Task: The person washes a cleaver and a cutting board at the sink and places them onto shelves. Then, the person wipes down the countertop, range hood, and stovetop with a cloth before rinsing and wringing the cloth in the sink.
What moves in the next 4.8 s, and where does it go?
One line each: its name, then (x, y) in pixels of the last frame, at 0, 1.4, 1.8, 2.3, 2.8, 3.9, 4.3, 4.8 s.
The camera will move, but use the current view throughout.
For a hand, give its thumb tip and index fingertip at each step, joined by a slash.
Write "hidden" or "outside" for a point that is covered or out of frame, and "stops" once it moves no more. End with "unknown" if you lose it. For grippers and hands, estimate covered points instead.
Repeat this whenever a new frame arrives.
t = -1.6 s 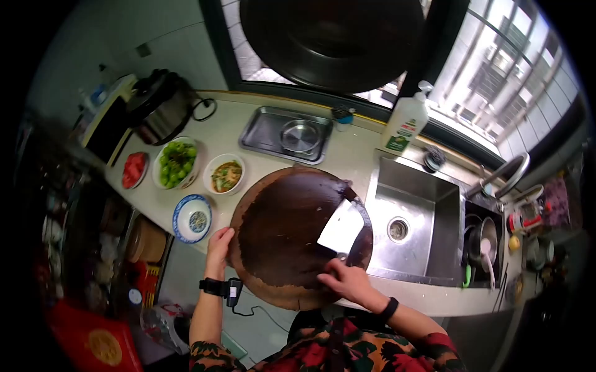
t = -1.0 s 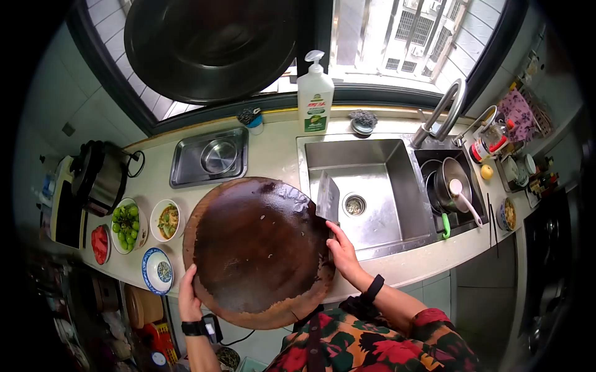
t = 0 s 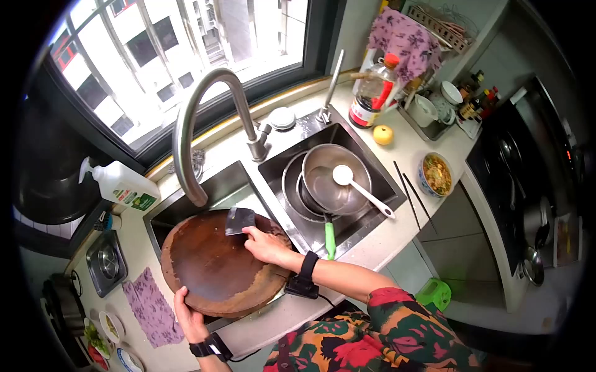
cleaver with wooden handle: (241, 223) (228, 233) (208, 268) (239, 260) (237, 257) (226, 239) (240, 271) (201, 290)
left hand: (183, 288)/(183, 280) (254, 250)/(254, 253) (220, 271)/(231, 267) (227, 281)/(232, 280) (200, 298)/(198, 293) (243, 243)/(254, 243) (250, 267)/(256, 262) (212, 287)/(214, 276)
right hand: (249, 241)/(246, 228) (266, 141)/(266, 138) (233, 251)/(234, 252) (253, 266)/(246, 254) (259, 260)/(260, 253) (261, 255)/(253, 236) (268, 118)/(265, 117) (269, 120)/(267, 125)

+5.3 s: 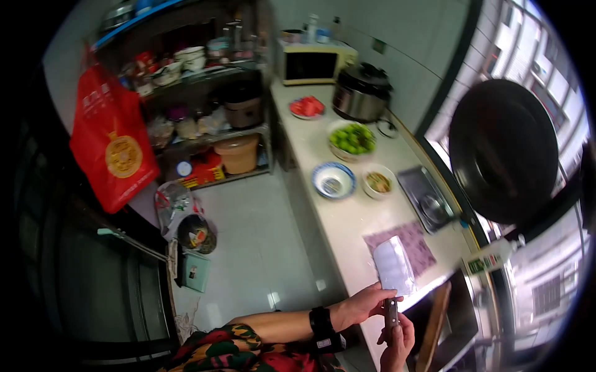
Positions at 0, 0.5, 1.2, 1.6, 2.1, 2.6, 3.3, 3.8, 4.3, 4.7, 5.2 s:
cleaver with wooden handle: (393, 279) (253, 148) (236, 22) (234, 9) (237, 7) (234, 14) hidden hidden hidden hidden hidden
left hand: (396, 290)/(401, 288) (260, 157)/(275, 159) (217, 112)/(222, 113) (212, 96)/(214, 97) (219, 92)/(221, 93) (220, 101)/(222, 101) (267, 108)/(267, 110) (295, 113)/(298, 117) (304, 139)/(308, 142) (328, 202)/(330, 206) (326, 199)/(327, 207)
right hand: (399, 324)/(396, 314) (278, 175)/(288, 169) (244, 26)/(247, 21) (236, 9)/(240, 7) (230, 17)/(235, 14) (228, 45)/(231, 41) (277, 127)/(282, 131) (282, 128)/(286, 131) (292, 167)/(296, 173) (357, 233)/(367, 235) (391, 239)/(408, 234)

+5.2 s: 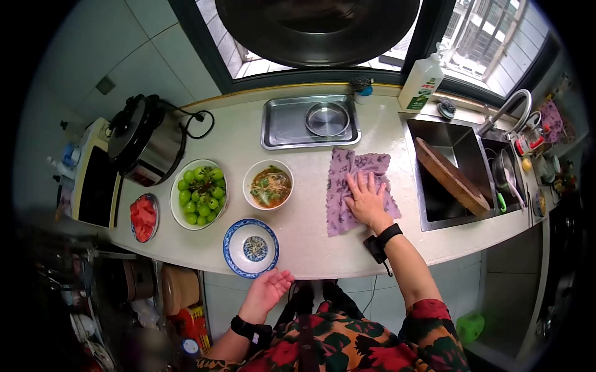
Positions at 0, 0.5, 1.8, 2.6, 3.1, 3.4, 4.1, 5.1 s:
purple floral cloth: (359, 191) (310, 219) (285, 184) (382, 191) (382, 136) (388, 149) (391, 160) (367, 123)
white bowl of noodles: (268, 184) (268, 184) (245, 191) (285, 189) stops
blue-rimmed empty bowl: (250, 248) (235, 243) stops
left hand: (274, 270)/(282, 268) (241, 265)/(249, 259) (246, 214)/(249, 201) (289, 206)/(287, 196) (350, 205)/(347, 202) (380, 181)/(374, 167) (407, 185)/(404, 163) (390, 128)/(377, 115)
right hand: (347, 198)/(350, 174) (291, 241)/(286, 217) (256, 205)/(247, 189) (376, 207)/(382, 187) (377, 143)/(381, 128) (383, 174)/(387, 154) (454, 228)/(461, 219) (482, 207)/(485, 201)

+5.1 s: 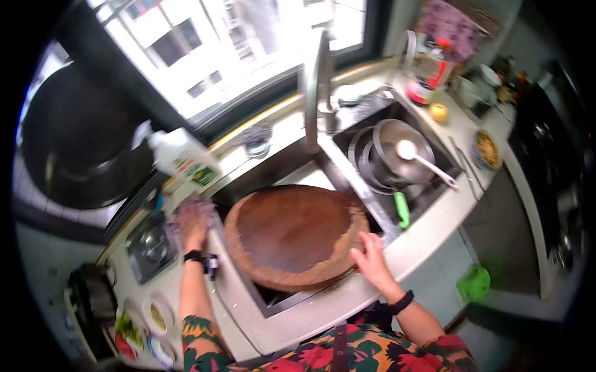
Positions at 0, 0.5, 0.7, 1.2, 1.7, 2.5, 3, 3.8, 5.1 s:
round wooden cutting board: (296, 237) (299, 236) (300, 237) (301, 239) (298, 239) (259, 274) (200, 363) hidden hidden
purple floral cloth: (191, 217) (215, 259) (262, 310) (374, 260) (371, 277) stops
left hand: (204, 215)/(191, 206) (235, 277)/(222, 258) (282, 335)/(281, 316) (394, 288)/(399, 267) (244, 265)/(253, 257) (223, 306)/(216, 297) outside outside outside
right hand: (352, 251)/(363, 232) (353, 249)/(360, 235) (352, 251)/(360, 235) (396, 246)/(396, 236) (358, 228)/(362, 223) (348, 236)/(332, 232) (305, 352)/(291, 330) unknown

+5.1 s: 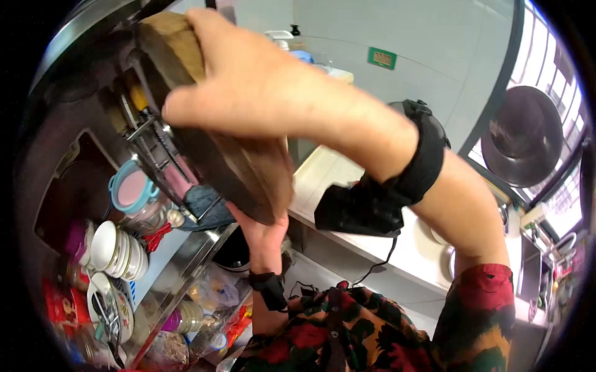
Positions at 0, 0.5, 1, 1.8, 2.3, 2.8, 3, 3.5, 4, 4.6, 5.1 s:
round wooden cutting board: (222, 130) (184, 119) (216, 136) hidden hidden hidden hidden hidden hidden hidden hidden
purple floral cloth: (532, 310) (532, 310) (532, 310) (532, 310) (534, 309) (535, 310) (539, 310) (532, 291) (529, 281) (541, 271) (541, 270)
left hand: (226, 200)/(253, 176) (203, 175)/(224, 148) (233, 188)/(275, 154) (523, 305)/(520, 304) (531, 312)/(535, 308) (535, 318)/(538, 314) (540, 314)/(541, 312) (531, 298)/(531, 297) (534, 274)/(533, 274) (547, 269)/(546, 269) (548, 268)/(546, 270)
right hand: (183, 101)/(203, 36) (245, 183)/(245, 137) (415, 280)/(413, 266) (505, 328)/(505, 323) (534, 314)/(537, 312) (536, 318)/(538, 314) (539, 315)/(540, 313) (534, 299)/(535, 294) (538, 276)/(536, 273) (549, 245)/(548, 246) (541, 273)/(540, 271)

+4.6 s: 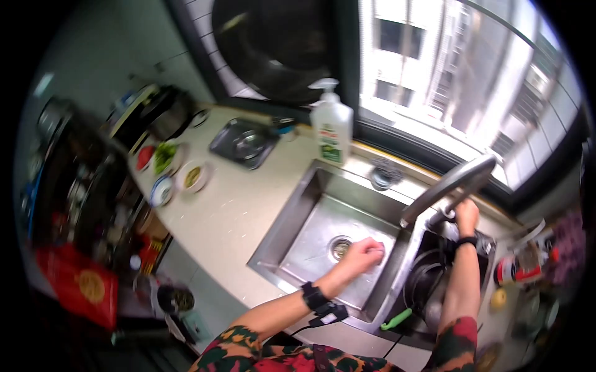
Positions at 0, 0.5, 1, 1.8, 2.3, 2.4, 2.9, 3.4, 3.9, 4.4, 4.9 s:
purple floral cloth: (377, 251) (384, 250) (385, 243) (373, 268) (374, 279) (375, 277) (391, 286) (358, 324) (354, 326) outside outside
steel faucet lever: (458, 210) (453, 216) (453, 216) (453, 216) (453, 216) (453, 216) (453, 216) (445, 206) (453, 216) stops
left hand: (382, 253)/(383, 252) (375, 250)/(374, 254) (371, 237)/(377, 239) (374, 281)/(378, 267) (379, 283)/(373, 280) (379, 284)/(374, 281) (395, 296)/(384, 280) (353, 326)/(363, 321) (361, 321)/(366, 320) outside outside
right hand: (460, 199)/(461, 201) (380, 258)/(378, 250) (379, 246)/(377, 246) (370, 264)/(370, 247) (376, 262)/(368, 257) (380, 262)/(373, 261) (433, 238)/(435, 231) (459, 180)/(447, 187) (353, 345)/(367, 322) outside outside

